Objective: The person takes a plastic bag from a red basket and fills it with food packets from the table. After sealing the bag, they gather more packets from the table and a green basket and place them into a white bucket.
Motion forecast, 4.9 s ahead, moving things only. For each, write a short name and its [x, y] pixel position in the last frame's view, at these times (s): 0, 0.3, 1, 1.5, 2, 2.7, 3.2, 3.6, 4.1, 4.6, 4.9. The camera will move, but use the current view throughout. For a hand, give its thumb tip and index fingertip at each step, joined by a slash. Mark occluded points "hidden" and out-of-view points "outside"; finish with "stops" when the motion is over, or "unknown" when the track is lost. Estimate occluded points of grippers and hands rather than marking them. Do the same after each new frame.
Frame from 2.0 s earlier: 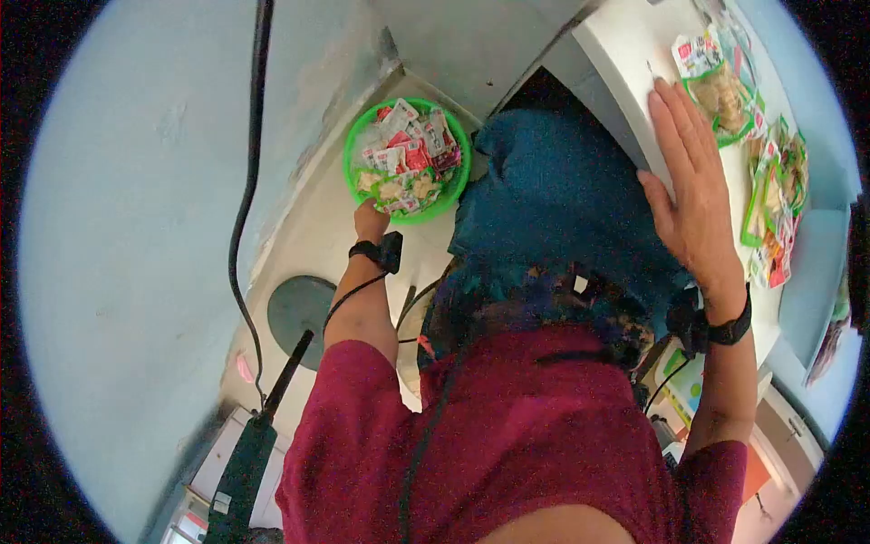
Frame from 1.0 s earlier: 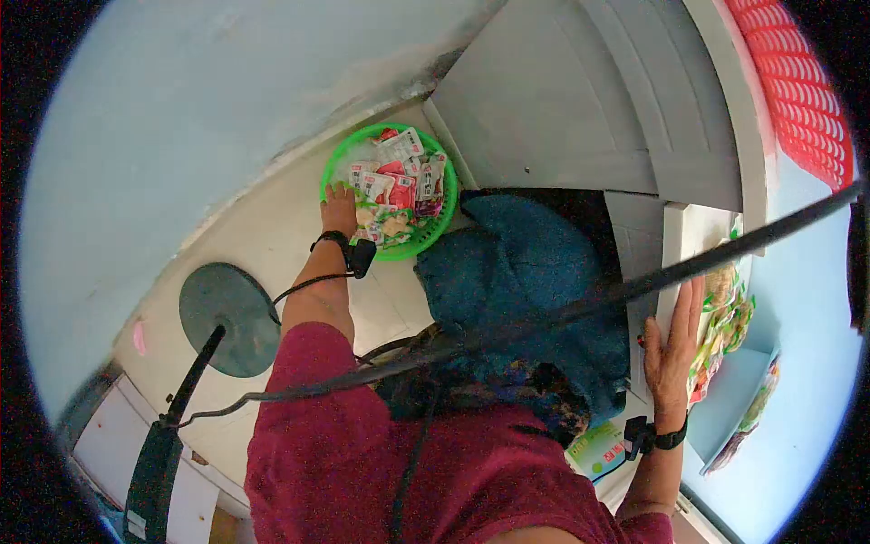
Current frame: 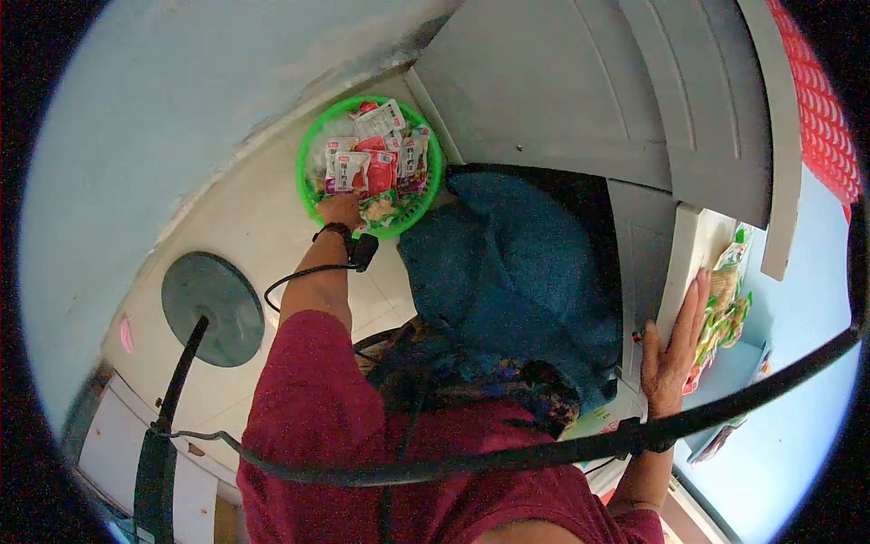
bunch of light-green food packets: [377, 208] [383, 210] [386, 214] [374, 200] [440, 265] [640, 471] [695, 430] [710, 405] [710, 387] [728, 335] [717, 324]
small green-edged food packet: hidden hidden hidden hidden [446, 172] [660, 344] [725, 361] [738, 361] [733, 354] [717, 353] [720, 365]
left hand: [359, 224]/[353, 207] [365, 220]/[362, 205] [373, 216]/[370, 218] [362, 205]/[350, 202] [447, 203]/[449, 189] [657, 403]/[658, 379] [726, 393]/[722, 383] [742, 383]/[734, 375] [732, 371]/[733, 361] [753, 310]/[769, 282] [744, 303]/[766, 270]
right hand: [661, 326]/[694, 278] [658, 322]/[694, 279] [658, 324]/[694, 278] [659, 327]/[699, 280] [662, 334]/[707, 296] [730, 372]/[726, 326] [722, 398]/[730, 374] [732, 389]/[738, 370] [731, 381]/[733, 365] [719, 378]/[718, 365] [715, 389]/[723, 384]

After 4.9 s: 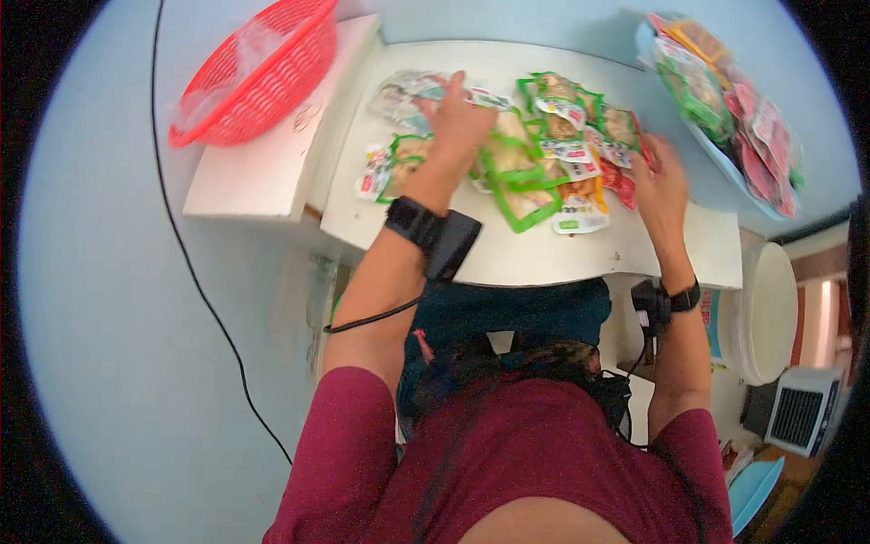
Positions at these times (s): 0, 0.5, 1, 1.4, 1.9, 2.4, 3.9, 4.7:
clear plastic zip bag: [245, 57] [245, 57] [245, 57] [250, 42] [225, 32] [431, 156] [452, 257] [443, 251]
left hand: [488, 112]/[459, 77] [408, 164]/[375, 139] [389, 154]/[360, 115] [246, 44]/[228, 55] [196, 32]/[192, 38] [263, 190]/[289, 167] [348, 240]/[357, 240] [334, 247]/[343, 248]
right hand: [634, 154]/[644, 134] [532, 200]/[534, 166] [502, 251]/[500, 226] [505, 251]/[507, 227] [511, 248]/[512, 223] [583, 178]/[550, 154] [561, 207]/[553, 210] [540, 260]/[537, 244]

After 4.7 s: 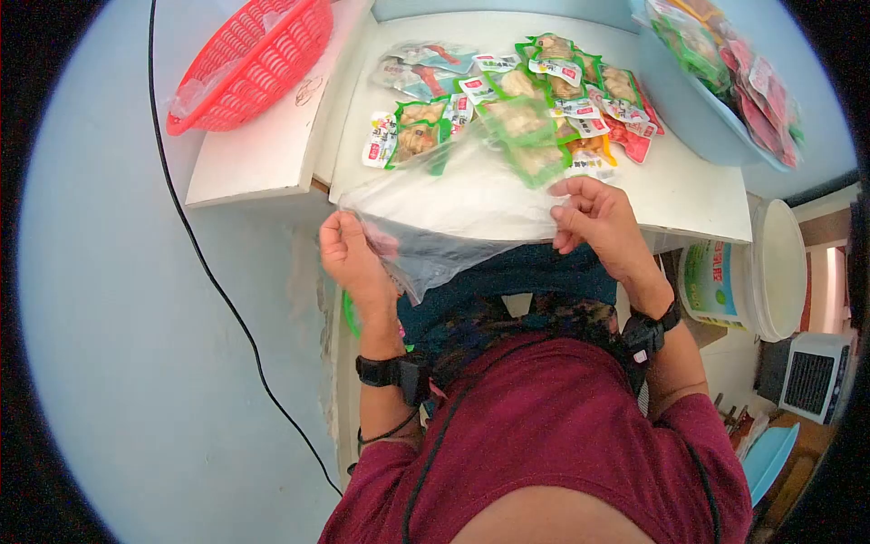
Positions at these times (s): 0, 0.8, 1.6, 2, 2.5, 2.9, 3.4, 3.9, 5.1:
clear plastic zip bag: [455, 211] [466, 212] [456, 178] [451, 189] [441, 199] [395, 219] [370, 237] [366, 236] [416, 189]
small green-edged food packet: [408, 141] [408, 141] [408, 141] [408, 141] [408, 141] [408, 141] [397, 147] [397, 152] [610, 180]
left hand: [345, 213]/[354, 214] [399, 239]/[402, 235] [516, 226]/[511, 204] [495, 236]/[491, 230] [479, 226]/[485, 218] [426, 239]/[427, 223] [383, 251]/[382, 241] [375, 250]/[371, 239] [462, 195]/[461, 192]
right hand: [555, 210]/[550, 195] [577, 182]/[571, 182] [512, 214]/[503, 218] [529, 194]/[513, 189] [528, 182]/[531, 153] [494, 201]/[480, 188] [413, 153]/[414, 118] [422, 161]/[397, 137] [621, 179]/[618, 177]

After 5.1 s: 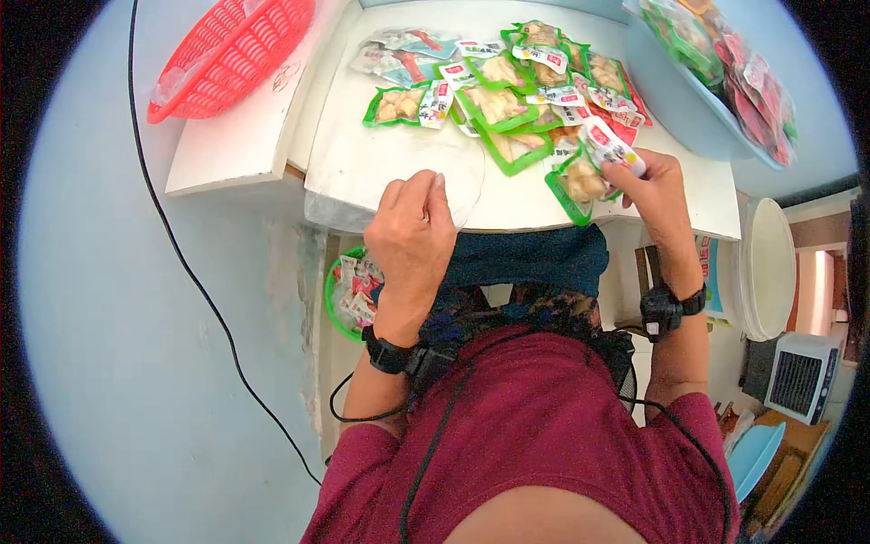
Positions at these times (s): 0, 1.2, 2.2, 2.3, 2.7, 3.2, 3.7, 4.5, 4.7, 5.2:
clear plastic zip bag: [387, 174] [396, 171] [382, 187] [383, 187] [392, 183] [387, 180] [391, 178] [397, 171] [399, 171] [416, 173]
small green-edged food packet: [593, 169] [393, 172] [378, 181] [379, 181] [384, 179] [384, 176] [369, 175] [372, 181] [373, 182] [370, 166]
small green-edged food packet: [409, 105] [409, 105] [404, 104] [404, 105] [409, 79] [535, 206] [442, 184] [409, 144] [410, 142] [402, 144]
left hand: [435, 181]/[434, 178] [470, 169]/[465, 163] [446, 223]/[424, 196] [448, 229]/[427, 208] [439, 223]/[434, 218] [442, 199]/[432, 187] [448, 197]/[441, 181] [452, 207]/[445, 191] [455, 208]/[452, 190] [378, 182]/[366, 165]
right hand: [605, 168]/[602, 167] [438, 182]/[422, 179] [433, 116]/[441, 82] [432, 119]/[437, 84] [411, 67]/[427, 55] [574, 173]/[561, 159] [493, 180]/[475, 160] [440, 157]/[451, 168] [444, 157]/[456, 166] [438, 185]/[440, 172]

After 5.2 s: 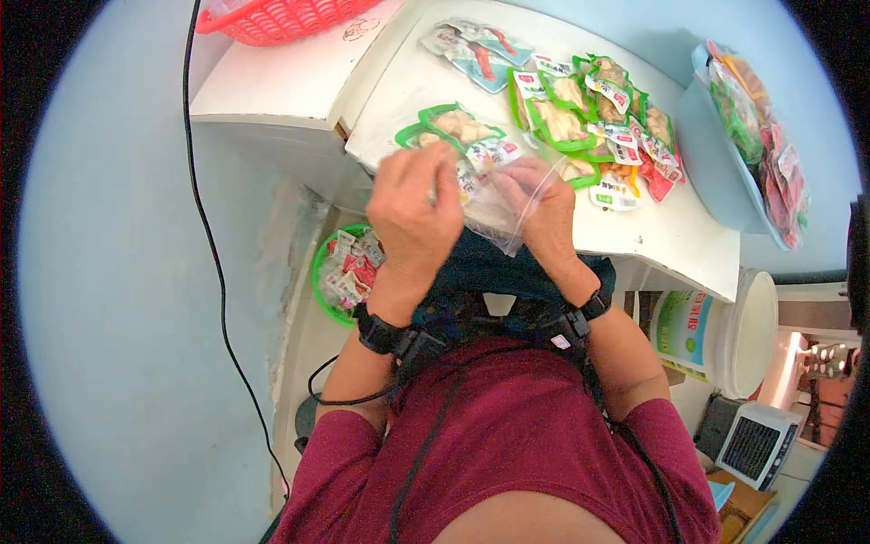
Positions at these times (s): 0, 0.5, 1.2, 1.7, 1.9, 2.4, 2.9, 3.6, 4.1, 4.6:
clear plastic zip bag: [476, 166] [467, 171] [459, 174] [444, 165] [440, 163] [432, 170] [449, 168] [461, 161] [463, 166] [472, 161]
small green-edged food packet: [432, 146] [442, 160] [435, 178] [395, 158] [420, 170] [414, 173] [408, 164] [419, 153] [419, 150] [419, 139]
small green-edged food packet: [470, 133] [471, 134] [455, 139] [454, 123] [451, 137] [441, 139] [438, 131] [442, 117] [455, 118] [468, 121]
left hand: [448, 163]/[444, 142] [412, 140]/[408, 120] [391, 151]/[394, 144] [499, 171]/[484, 140] [543, 201]/[532, 169] [533, 189]/[527, 181] [581, 203]/[580, 197] [540, 242]/[551, 212] [524, 231]/[533, 204] [524, 239]/[542, 215]
right hand: [496, 184]/[499, 172] [484, 198]/[500, 166] [464, 200]/[480, 152] [459, 212]/[455, 164] [468, 219]/[459, 173] [469, 226]/[441, 182] [464, 204]/[431, 177] [477, 174]/[462, 135] [465, 200]/[443, 162] [442, 204]/[423, 171]

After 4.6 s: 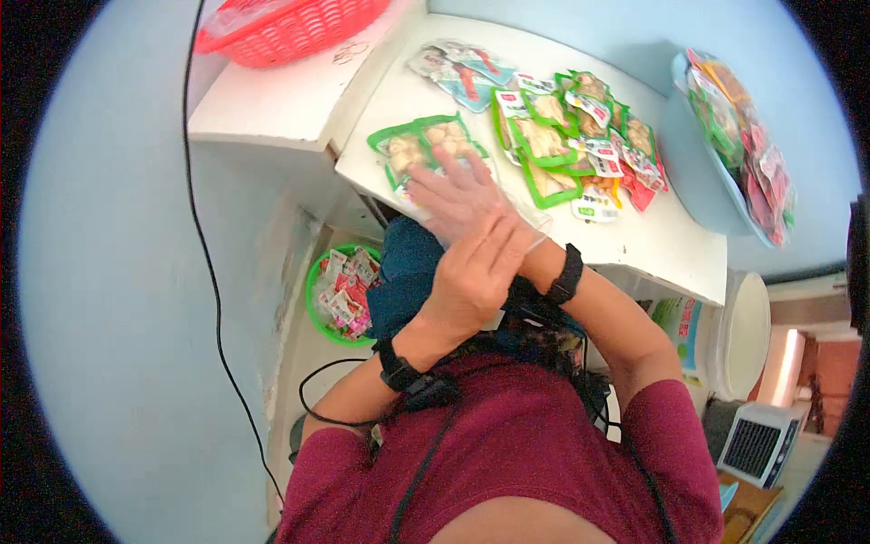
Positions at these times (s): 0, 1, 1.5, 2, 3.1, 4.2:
clear plastic zip bag: [455, 180] [474, 183] [465, 182] [469, 184] [457, 178] [453, 181]
small green-edged food packet: [405, 159] [424, 161] [417, 165] [422, 165] [410, 168] [407, 158]
small green-edged food packet: [450, 141] [477, 148] [469, 151] [471, 154] [453, 149] [456, 142]
small green-edged food packet: [589, 95] [589, 95] [578, 94] [609, 232] [504, 205] [472, 194]
left hand: [506, 252]/[522, 229] [499, 252]/[506, 230] [501, 256]/[503, 247] [514, 227]/[513, 222] [521, 231]/[525, 207] [510, 232]/[517, 203]
right hand: [429, 222]/[410, 190] [603, 137]/[608, 136] [589, 96]/[590, 97] [645, 219]/[627, 220] [545, 228]/[530, 209] [452, 193]/[438, 176]

